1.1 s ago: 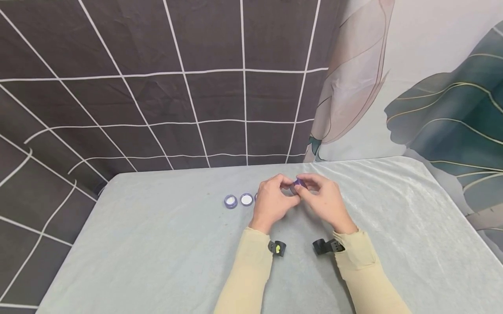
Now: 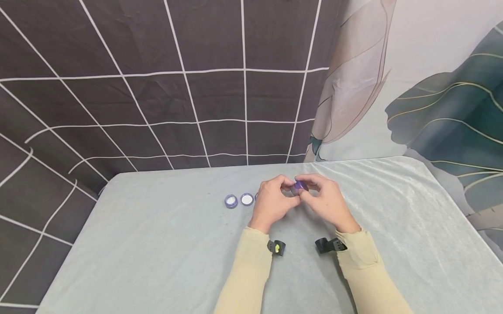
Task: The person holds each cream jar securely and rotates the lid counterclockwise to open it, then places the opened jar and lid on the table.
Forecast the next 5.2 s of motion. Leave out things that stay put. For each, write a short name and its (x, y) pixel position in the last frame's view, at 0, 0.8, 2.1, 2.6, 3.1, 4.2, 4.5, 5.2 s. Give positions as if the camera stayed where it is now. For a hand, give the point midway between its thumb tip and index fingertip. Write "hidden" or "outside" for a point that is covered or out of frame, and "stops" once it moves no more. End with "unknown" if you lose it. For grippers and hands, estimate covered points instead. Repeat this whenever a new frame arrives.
purple jar lid: (301, 186) (302, 188) (300, 186) (300, 186) (301, 183) (305, 179) (308, 177) (308, 184)

